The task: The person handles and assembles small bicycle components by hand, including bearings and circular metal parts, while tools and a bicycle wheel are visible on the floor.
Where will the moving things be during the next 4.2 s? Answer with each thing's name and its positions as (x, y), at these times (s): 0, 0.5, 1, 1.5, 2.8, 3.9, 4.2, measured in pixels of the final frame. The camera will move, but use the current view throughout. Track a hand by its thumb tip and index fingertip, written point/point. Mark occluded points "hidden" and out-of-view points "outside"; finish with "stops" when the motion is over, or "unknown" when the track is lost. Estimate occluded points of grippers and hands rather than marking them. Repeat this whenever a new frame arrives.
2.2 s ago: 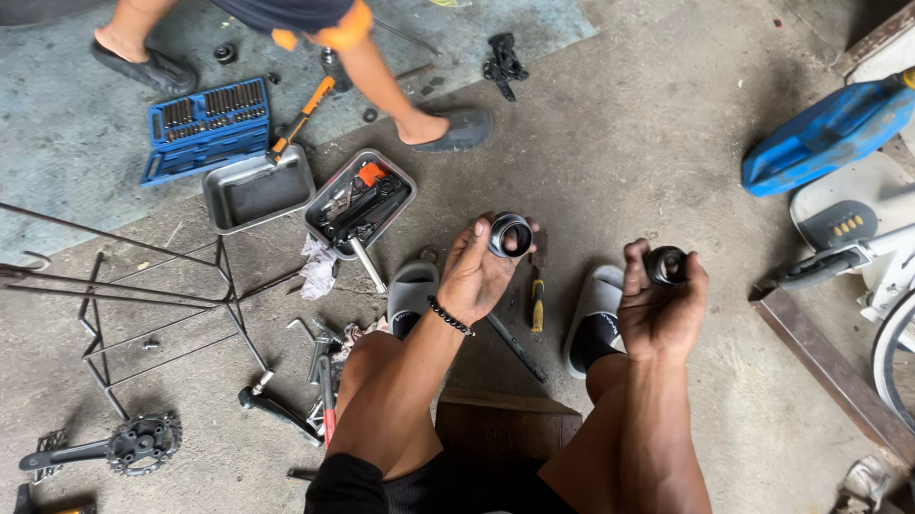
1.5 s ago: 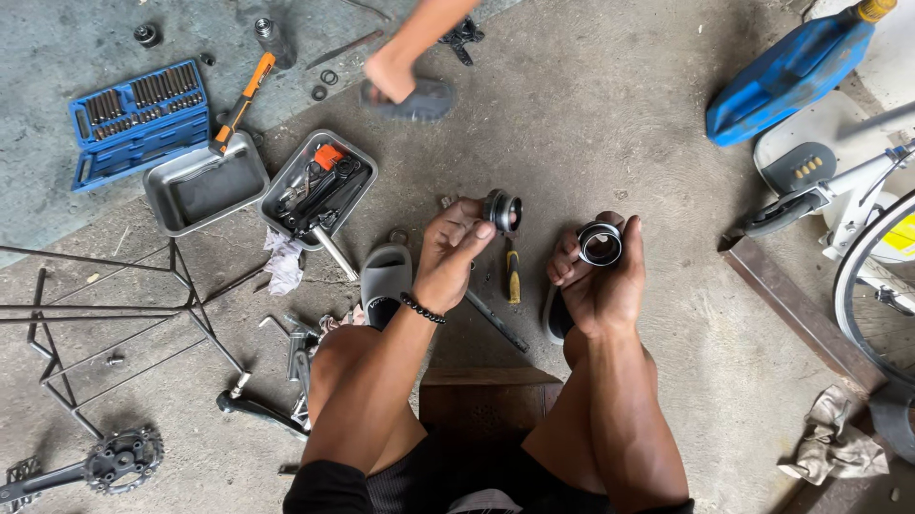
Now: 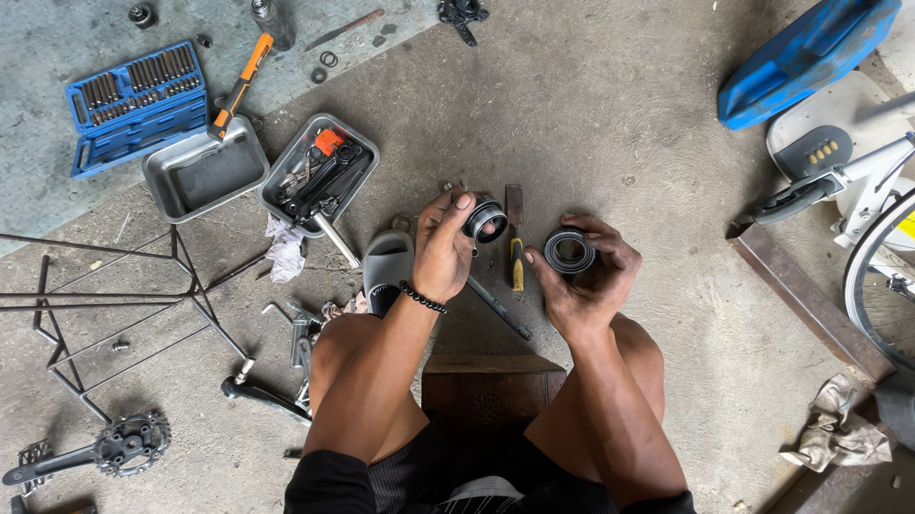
worn black and silver bearing cup: (485, 221) (486, 222) (487, 222) (505, 186) (525, 202) (522, 204) (516, 195)
worn black and silver bearing cup: (569, 251) (574, 247) (573, 244) (576, 249) (555, 254) (551, 253) (548, 248)
left hand: (463, 196)/(476, 207) (465, 198)/(477, 211) (465, 198)/(477, 208) (500, 216)/(502, 201) (527, 239)/(521, 212) (532, 249)/(519, 214) (537, 246)/(516, 204)
right hand: (525, 259)/(591, 242) (533, 249)/(595, 235) (543, 244)/(597, 231) (537, 253)/(603, 229) (520, 266)/(560, 230) (532, 257)/(569, 235) (534, 249)/(562, 232)

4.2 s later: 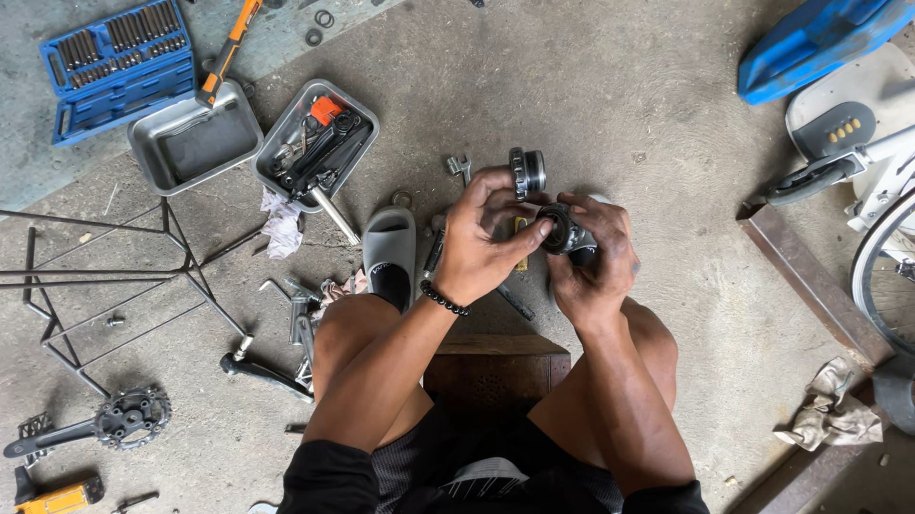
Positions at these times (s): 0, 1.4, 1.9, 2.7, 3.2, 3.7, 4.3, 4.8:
worn black and silver bearing cup: (528, 173) (530, 161) (532, 155) (526, 155) (533, 156) stops
worn black and silver bearing cup: (560, 230) (557, 212) (559, 210) (561, 208) (552, 212) (556, 208) (569, 212) (571, 212)
left hand: (549, 228)/(528, 182) (543, 204)/(524, 172) (547, 204)/(525, 160) (548, 201)/(524, 161) (550, 205)/(525, 161) (550, 202)/(529, 162) (555, 207)/(530, 165) (558, 208)/(532, 164)
right hand: (545, 230)/(577, 214) (540, 243)/(564, 193) (546, 235)/(565, 197) (569, 220)/(573, 189) (568, 211)/(560, 185) (574, 206)/(567, 184) (593, 203)/(577, 184) (598, 203)/(582, 182)

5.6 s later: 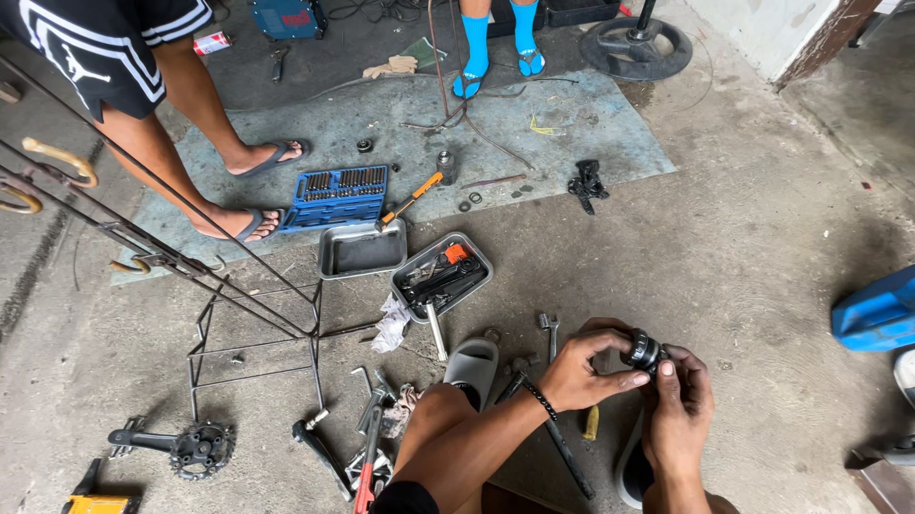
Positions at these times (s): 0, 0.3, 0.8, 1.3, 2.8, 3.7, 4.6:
worn black and silver bearing cup: (640, 350) (635, 354) (638, 355) (633, 368) (613, 382) (614, 369) hidden
worn black and silver bearing cup: (662, 366) (642, 380) (660, 379) (648, 373) (632, 390) (635, 362) hidden
left hand: (639, 381)/(631, 356) (633, 372)/(634, 355) (635, 375)/(627, 354) (636, 398)/(629, 372) (631, 414)/(641, 366) (632, 391)/(646, 343) (535, 445)/(534, 423)
right hand: (668, 364)/(670, 348) (652, 368)/(654, 348) (658, 363)/(657, 348) (663, 358)/(652, 347) (638, 362)/(637, 336) (638, 355)/(637, 334) (712, 363)/(737, 345)

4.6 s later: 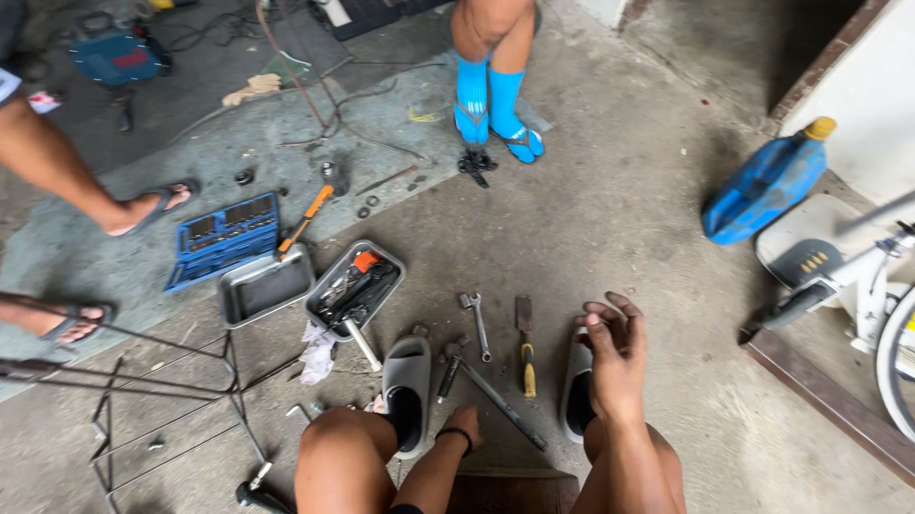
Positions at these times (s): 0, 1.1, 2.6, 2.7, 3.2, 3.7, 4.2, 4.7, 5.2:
glossy black bottom bracket cup: hidden (564, 248) (522, 331) (514, 327) (493, 338) (494, 342) (494, 342) (480, 351) (511, 354)
glossy black bottom bracket cup: hidden (570, 226) (569, 327) (564, 326) (551, 337) (552, 341) (552, 342) (537, 348) (563, 352)
black plastic bottom bracket sleeve: hidden hidden (543, 327) (537, 324) (521, 337) (524, 341) (520, 343) (505, 348) (530, 352)
left hand: (481, 438)/(476, 417) (473, 486)/(456, 469) (531, 349)/(523, 299) (524, 344)/(520, 302) (501, 361)/(500, 316) (495, 363)/(497, 323) (497, 365)/(496, 321) (511, 369)/(508, 329) (524, 362)/(521, 332)
right hand: (595, 320)/(612, 296) (593, 219)/(557, 223) (576, 314)/(559, 321) (579, 319)/(559, 319) (540, 331)/(540, 321) (531, 344)/(542, 327) (536, 335)/(542, 326) (532, 340)/(535, 332) (539, 338)/(547, 341)

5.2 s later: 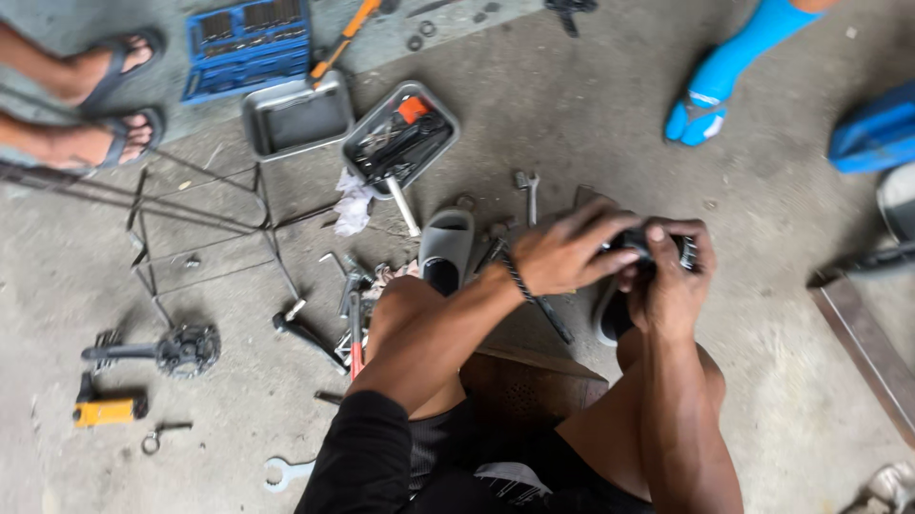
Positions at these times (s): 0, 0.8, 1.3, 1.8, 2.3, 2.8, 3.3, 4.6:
glossy black bottom bracket cup: (618, 243) (548, 186) (519, 207) (588, 231) (607, 256) (614, 268) hidden hidden
glossy black bottom bracket cup: (683, 253) (815, 273) (721, 268) (719, 258) (669, 259) (664, 280) (662, 269) (698, 232)
black plastic bottom bracket sleeve: (642, 244) (764, 253) (692, 244) (671, 230) (564, 257) (578, 265) (640, 264) (432, 129)
left hand: (634, 257)/(638, 219) (543, 158)/(552, 165) (489, 146)/(540, 188) (596, 197)/(592, 208) (648, 276)/(641, 225) (650, 277)/(628, 259) (644, 311)/(614, 276) (459, 142)/(451, 136)
right hand: (657, 229)/(665, 234) (859, 253)/(816, 267) (752, 236)/(741, 244) (749, 230)/(732, 234) (687, 233)/(664, 242) (674, 255)/(662, 257) (721, 247)/(680, 242) (724, 218)/(718, 216)

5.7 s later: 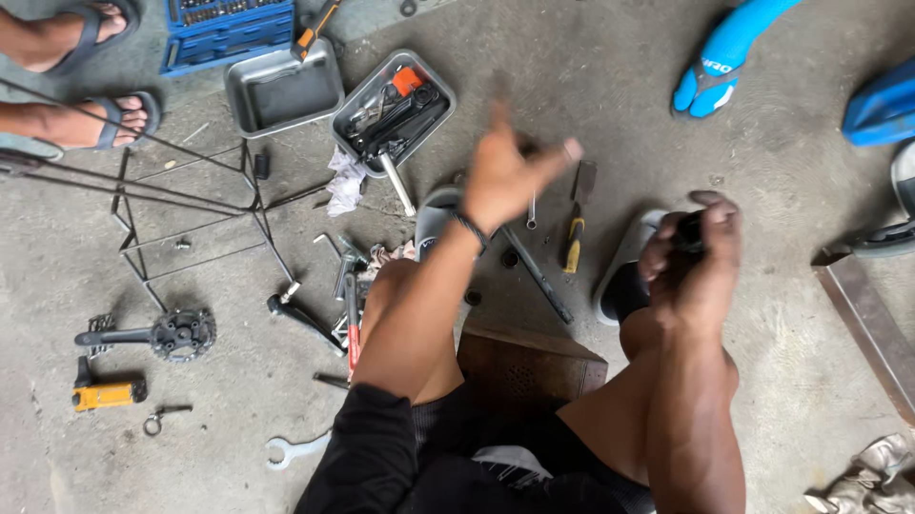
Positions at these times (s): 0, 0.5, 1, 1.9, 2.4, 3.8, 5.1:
glossy black bottom bracket cup: hidden hidden (594, 239) (594, 233) (608, 244) (621, 248) (592, 244)
glossy black bottom bracket cup: (692, 234) (696, 228) (650, 235) (650, 236) (650, 239) (679, 236) (639, 235)
left hand: (578, 153)/(500, 78) (483, 95)/(398, 30) (628, 273)/(657, 205) (629, 266)/(652, 209) (641, 276)/(667, 209) (663, 289)/(687, 208) (634, 274)/(646, 203)
right hand: (723, 209)/(701, 201) (731, 201)/(709, 190) (715, 210)/(650, 206) (694, 233)/(657, 207) (685, 223)/(656, 214) (725, 220)/(686, 219) (668, 232)/(659, 212)

